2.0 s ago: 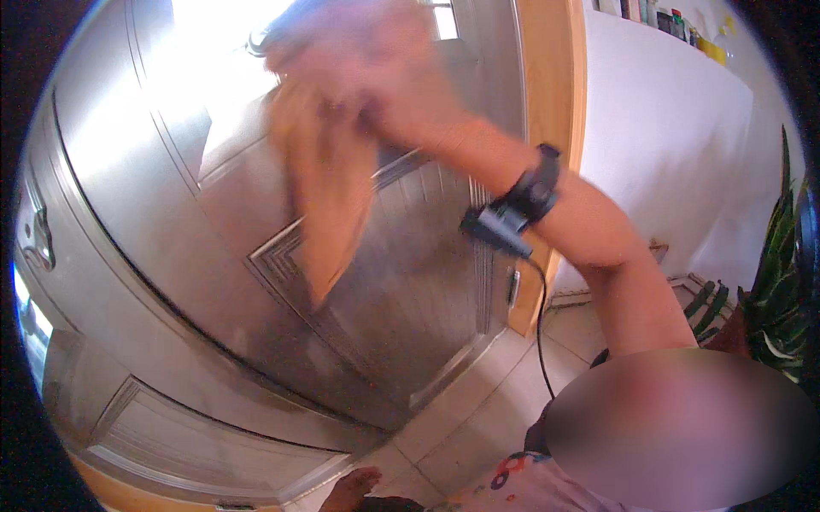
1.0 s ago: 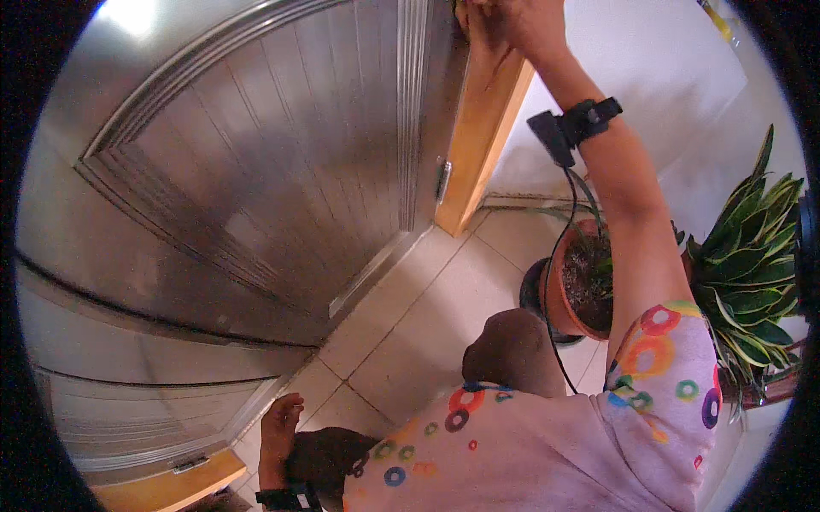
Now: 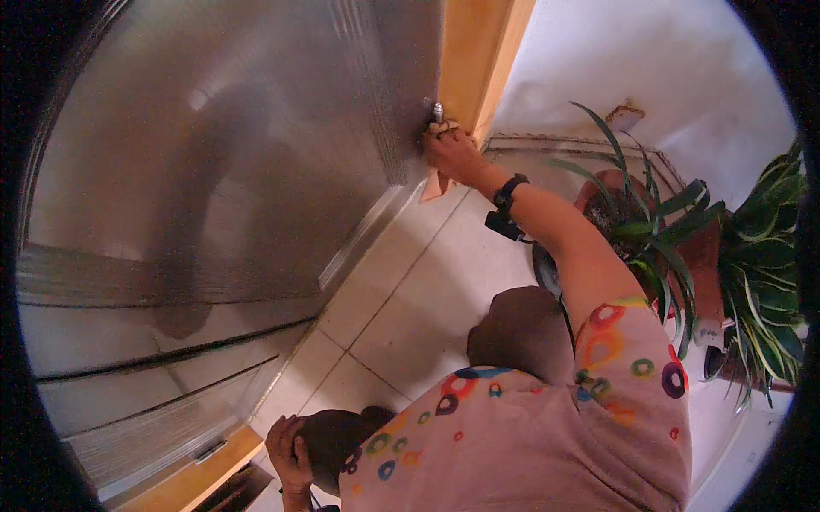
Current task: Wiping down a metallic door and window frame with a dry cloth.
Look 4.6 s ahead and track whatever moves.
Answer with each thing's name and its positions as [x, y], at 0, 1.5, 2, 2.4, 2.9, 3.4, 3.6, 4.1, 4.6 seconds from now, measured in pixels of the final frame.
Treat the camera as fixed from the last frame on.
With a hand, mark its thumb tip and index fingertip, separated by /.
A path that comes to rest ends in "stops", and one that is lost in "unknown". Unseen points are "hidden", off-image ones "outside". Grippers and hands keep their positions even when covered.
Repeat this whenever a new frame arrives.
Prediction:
tan cleaning cloth: [439, 154] hidden outside [501, 20] [491, 101] [460, 180] [464, 170] [441, 10] hidden

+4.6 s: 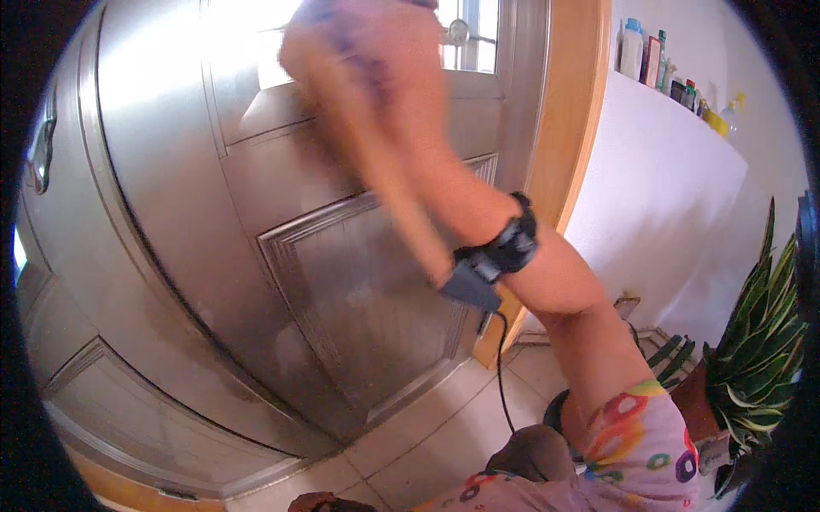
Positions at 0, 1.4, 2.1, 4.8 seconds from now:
tan cleaning cloth: [340, 96] [346, 238] [438, 304] [219, 373]
right hand: [343, 49]/[340, 43] [376, 260]/[356, 255] [458, 279]/[456, 271] [247, 355]/[227, 344]

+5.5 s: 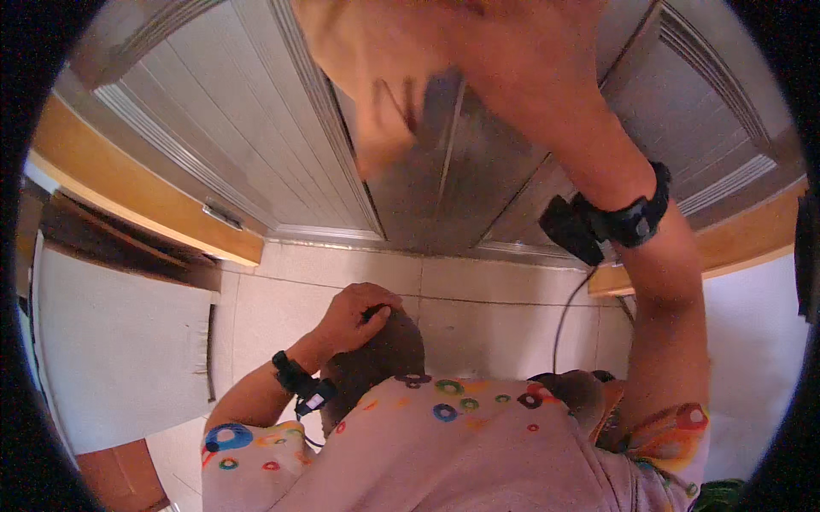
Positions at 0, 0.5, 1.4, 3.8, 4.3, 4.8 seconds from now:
tan cleaning cloth: [372, 64] [373, 200] outside [262, 202] [331, 233] [336, 258]
left hand: [388, 310]/[397, 303] [344, 235]/[368, 193] [416, 21]/outside [290, 207]/[279, 199] [338, 243]/[335, 231] [357, 271]/[355, 244]
right hand: [439, 20]/outside [380, 240]/[341, 221] unknown

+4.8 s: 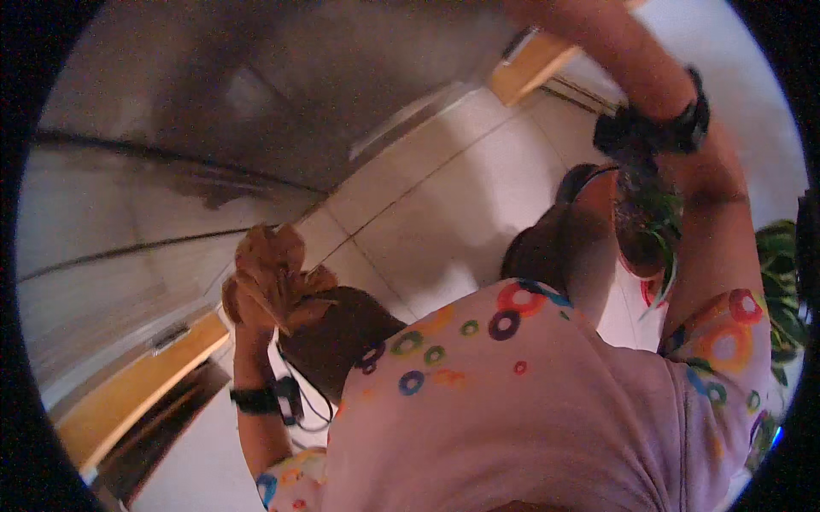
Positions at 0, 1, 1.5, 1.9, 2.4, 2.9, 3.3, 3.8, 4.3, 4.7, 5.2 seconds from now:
tan cleaning cloth: [273, 275] [291, 295] [306, 308] [309, 342] [363, 390] [415, 400] [763, 136] hidden hidden hidden hidden
left hand: [298, 268]/[276, 247] [289, 305]/[282, 287] [314, 329]/[310, 312] [313, 341]/[310, 329] [366, 379]/[357, 371] [418, 401]/[424, 378] [739, 138]/[645, 42] unknown
right hand: outside [570, 241]/[562, 194] [575, 238]/[570, 219] [588, 295]/[587, 285] [585, 345]/[586, 341] [578, 325]/[565, 312] unknown

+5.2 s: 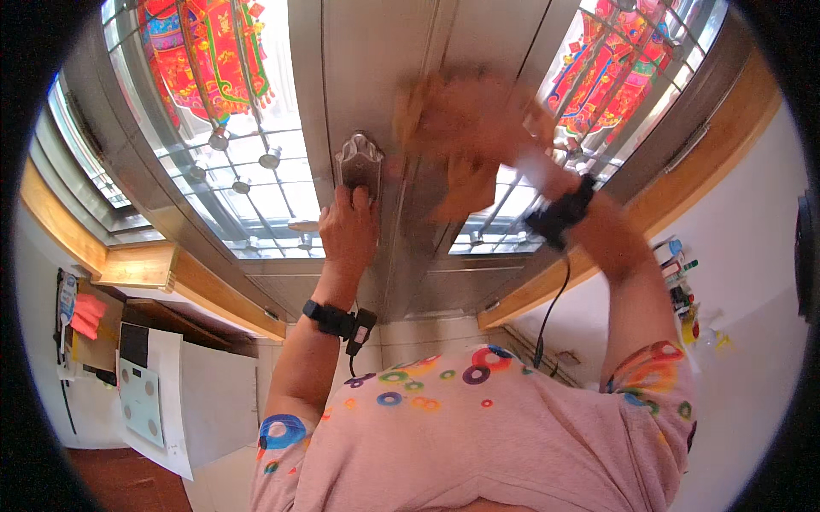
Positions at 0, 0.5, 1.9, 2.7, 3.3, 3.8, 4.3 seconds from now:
tan cleaning cloth: [448, 134] [470, 55] hidden [495, 249] [605, 210] [463, 296] [369, 244]
left hand: [375, 202]/[363, 194] [370, 200]/[356, 191] [357, 196]/[342, 192] [345, 198]/[331, 193] [344, 197]/[329, 194] [353, 202]/[338, 195] [394, 277]/[358, 245]
right hand: [446, 132]/[438, 95] outside unknown

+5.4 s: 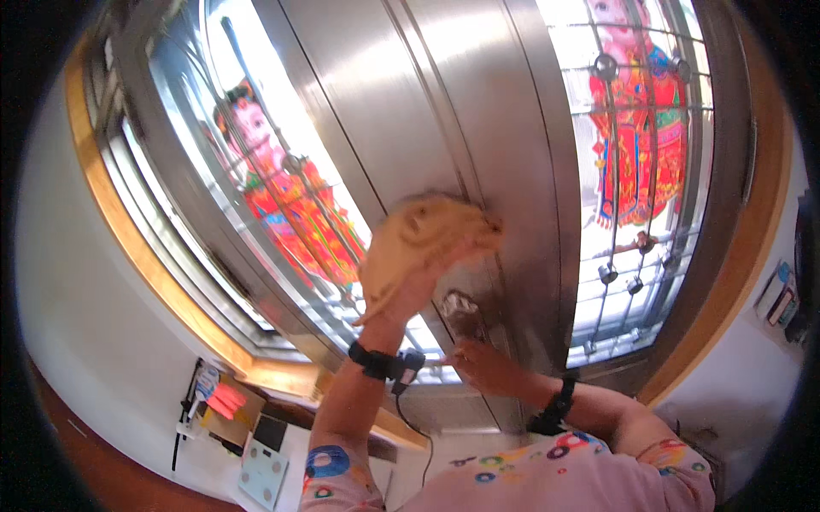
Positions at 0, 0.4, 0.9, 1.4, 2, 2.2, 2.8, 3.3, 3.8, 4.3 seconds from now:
tan cleaning cloth: [416, 243] outside outside outside [392, 114] [360, 112] [181, 74] [147, 119] [163, 166] [273, 245]
left hand: [449, 248]/[446, 227] outside outside outside [441, 143]/[457, 105] [399, 138]/[421, 102] [221, 5]/outside [162, 51]/[168, 31] [191, 142]/[179, 131] [287, 179]/[282, 155]

